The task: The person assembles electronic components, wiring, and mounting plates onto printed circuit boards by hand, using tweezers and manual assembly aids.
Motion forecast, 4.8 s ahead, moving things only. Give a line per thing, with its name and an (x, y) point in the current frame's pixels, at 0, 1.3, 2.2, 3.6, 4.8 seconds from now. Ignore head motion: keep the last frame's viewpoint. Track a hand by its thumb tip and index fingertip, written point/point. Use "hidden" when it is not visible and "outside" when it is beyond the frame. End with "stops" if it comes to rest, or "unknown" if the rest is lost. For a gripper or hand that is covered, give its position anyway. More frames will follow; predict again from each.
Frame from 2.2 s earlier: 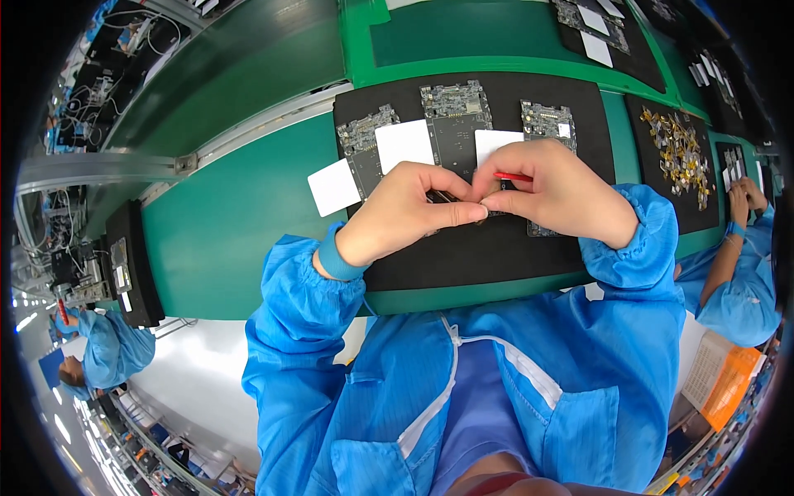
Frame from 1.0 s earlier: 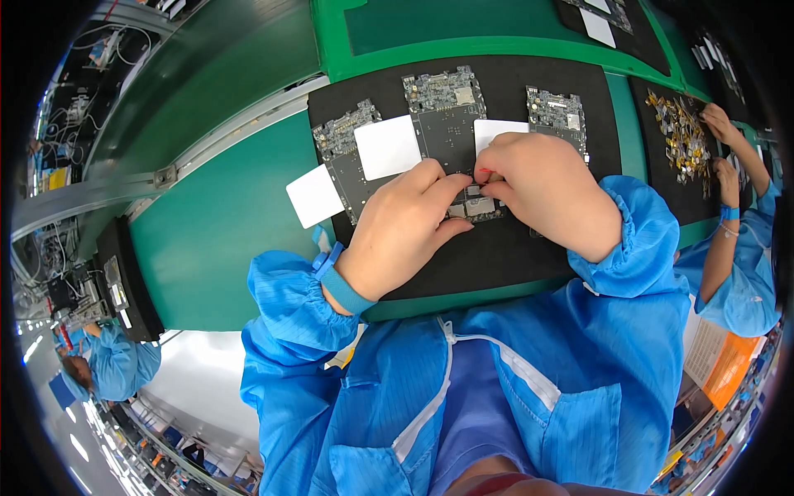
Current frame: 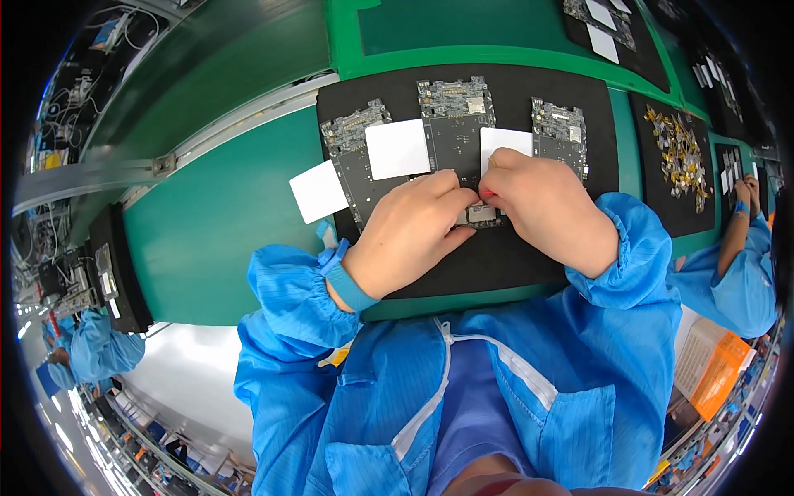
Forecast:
red tweezers: (488, 196) hidden (418, 200) hidden hidden
left hand: (463, 234)/(474, 201) (459, 188)/(468, 139) (396, 252)/(390, 213) (401, 257)/(385, 210) (405, 257)/(387, 211)
right hand: (497, 195)/(496, 193) (487, 203)/(487, 187) (417, 207)/(417, 199) (416, 228)/(412, 215) (418, 229)/(419, 216)

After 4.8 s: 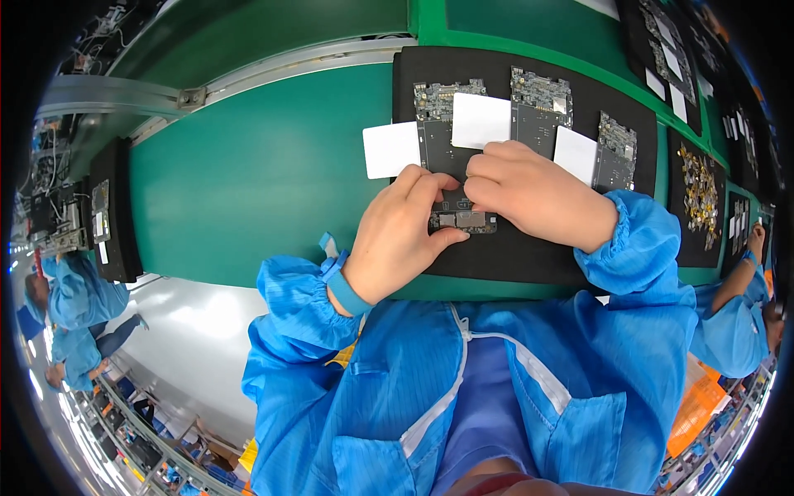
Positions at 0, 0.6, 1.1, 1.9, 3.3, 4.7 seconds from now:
red tweezers: hidden (501, 242) (549, 229) (504, 194) (486, 205) (476, 226)
small metal component with gold flex cable: hidden (481, 229) (499, 234) (475, 198) (462, 203) hidden
left hand: (457, 237)/(452, 185) (402, 163)/(477, 141) (485, 225)/(498, 215) (448, 241)/(448, 199) unknown
right hand: (482, 210)/(488, 197) (496, 242)/(494, 222) (507, 239)/(502, 220) (485, 187)/(482, 181) (488, 197)/(480, 192) (481, 214)/(477, 203)

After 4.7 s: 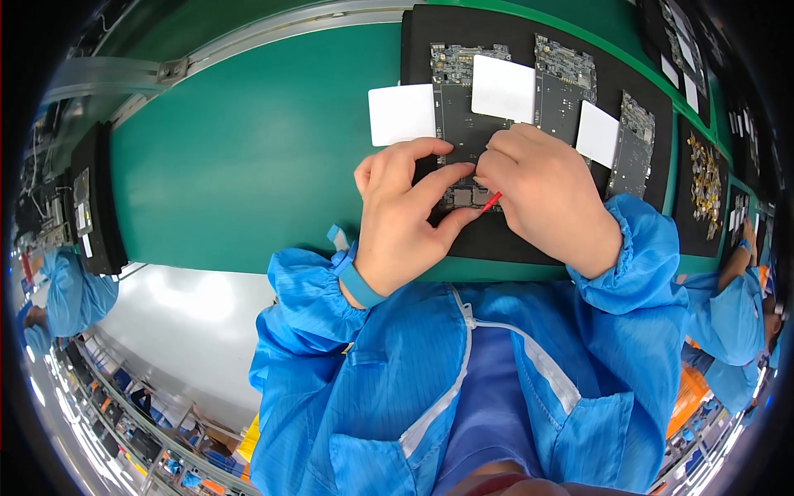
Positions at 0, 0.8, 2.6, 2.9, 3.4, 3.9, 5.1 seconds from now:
red tweezers: (491, 201) (498, 214) hidden hidden hidden hidden (642, 200)
left hand: (462, 215)/(465, 172) (466, 210)/(469, 173) (567, 166)/(579, 140) (574, 164)/(584, 141) (661, 191)/(660, 165) (672, 197)/(664, 185) (597, 207)/(595, 191)
right hand: (496, 188)/(492, 176) (499, 198)/(492, 183) (678, 166)/(690, 163) (684, 164)/(693, 157) (692, 167)/(693, 164) (677, 203)/(688, 187) (616, 198)/(617, 191)

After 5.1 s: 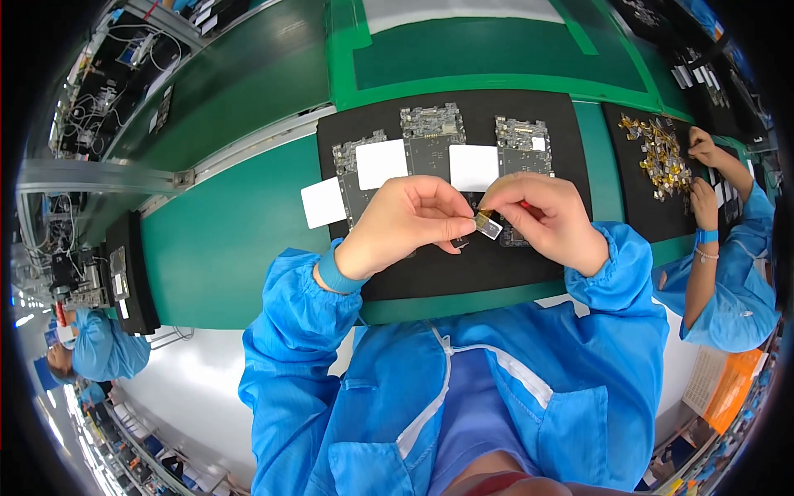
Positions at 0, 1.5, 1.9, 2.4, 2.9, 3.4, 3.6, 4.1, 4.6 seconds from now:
red tweezers: (527, 206) hidden hidden hidden hidden (472, 209) (476, 209) (461, 212) (460, 211)
small metal component with gold flex cable: (488, 224) (450, 203) (447, 210) (447, 213) stops
small metal component with gold flex cable: hidden (413, 200) (425, 196) (427, 195) (428, 193) (426, 191) (434, 195) stops
left hand: (470, 230)/(473, 216) (426, 211)/(432, 188) (426, 210)/(434, 188) (429, 210)/(438, 191) (430, 206)/(436, 188) (430, 206)/(437, 187) (435, 209)/(441, 186) (443, 207)/(445, 187) (441, 207)/(441, 180)
right hand: (503, 215)/(490, 209) (457, 197)/(455, 193) (460, 208)/(454, 201) (464, 222)/(458, 211) (462, 214)/(457, 209) (477, 219)/(470, 206) (494, 220)/(482, 202) (482, 227)/(475, 216) (477, 224)/(470, 208)

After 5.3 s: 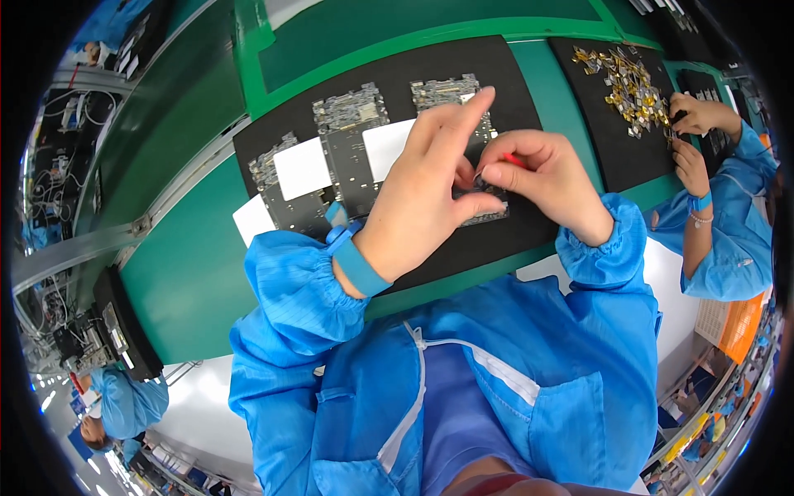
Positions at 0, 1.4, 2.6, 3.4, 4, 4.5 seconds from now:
black foam tray with three circuit boards: (397, 167) (397, 167) (397, 167) (397, 167) (384, 183) (263, 135)
red tweezers: (512, 160) (482, 188) (498, 191) hidden hidden hidden
left hand: (492, 202)/(489, 98) (461, 232)/(469, 169) (458, 227)/(468, 170) (311, 231)/(258, 191) (293, 295)/(282, 240) (181, 234)/(180, 194)
right hand: (485, 172)/(482, 168) (498, 192)/(489, 182) (510, 202)/(508, 183) (556, 165)/(563, 142) (530, 170)/(517, 157) (407, 93)/(405, 86)

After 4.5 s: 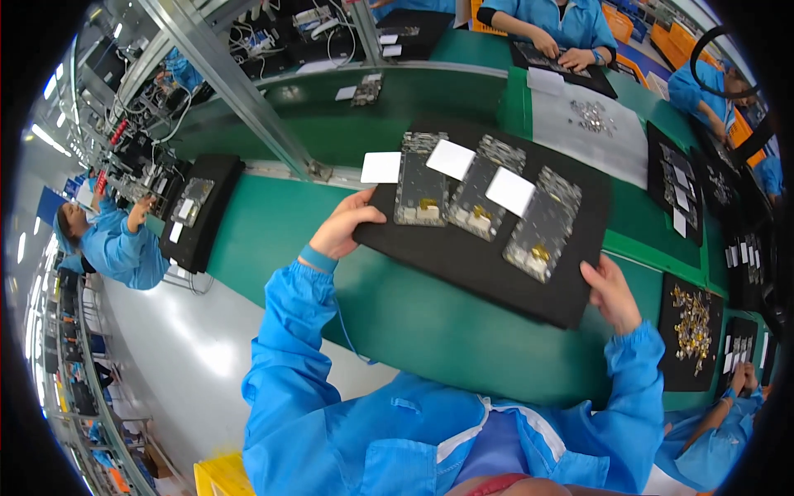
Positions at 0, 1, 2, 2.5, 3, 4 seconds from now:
black foam tray with three circuit boards: (486, 217) (409, 118) (407, 111) (407, 111) (407, 111) hidden
stack of black foam trays with circuit boards: (744, 263) (744, 263) (753, 273) (752, 266) (740, 243) (412, 81)
left hand: (384, 219)/(400, 193) (321, 146)/(322, 142) (734, 272)/(717, 264) (741, 251)/(733, 248) (724, 230)/(719, 228) (320, 84)/(332, 83)
right hand: (584, 263)/(578, 255) (466, 134)/(483, 133) (745, 288)/(737, 305) (745, 292)/(728, 292) (753, 298)/(750, 297) (521, 99)/(518, 101)

